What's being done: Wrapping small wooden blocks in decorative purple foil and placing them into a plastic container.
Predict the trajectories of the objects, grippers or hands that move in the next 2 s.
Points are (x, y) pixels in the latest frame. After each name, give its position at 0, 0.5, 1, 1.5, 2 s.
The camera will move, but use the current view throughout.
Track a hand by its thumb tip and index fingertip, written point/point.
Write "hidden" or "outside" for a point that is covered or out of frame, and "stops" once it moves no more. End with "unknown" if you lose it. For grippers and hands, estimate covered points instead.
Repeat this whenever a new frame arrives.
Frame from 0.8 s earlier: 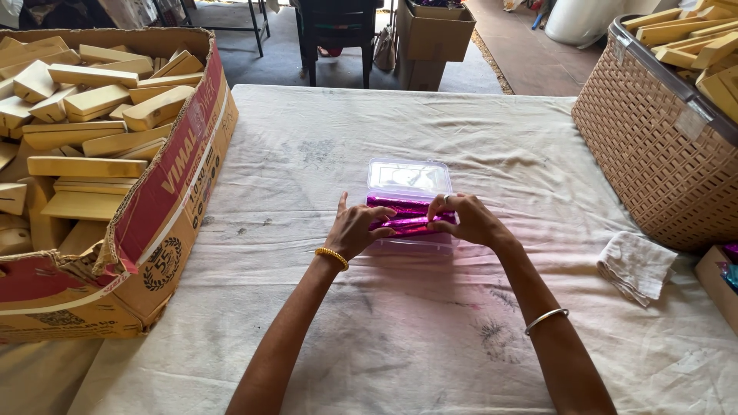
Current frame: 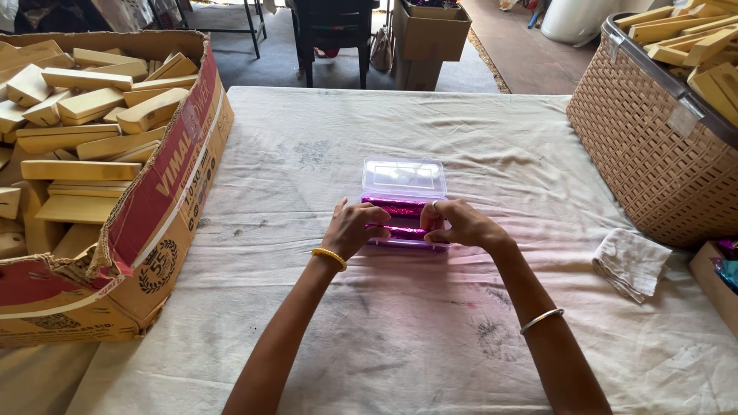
left hand: (391, 232)/(387, 223) (405, 251)/(408, 220) (403, 239)/(394, 206) (376, 215)/(347, 189) (374, 208)/(353, 191)
right hand: (425, 240)/(425, 228) (458, 178)/(454, 182) (460, 176)/(444, 190) (437, 219)/(439, 190) (407, 232)/(414, 199)

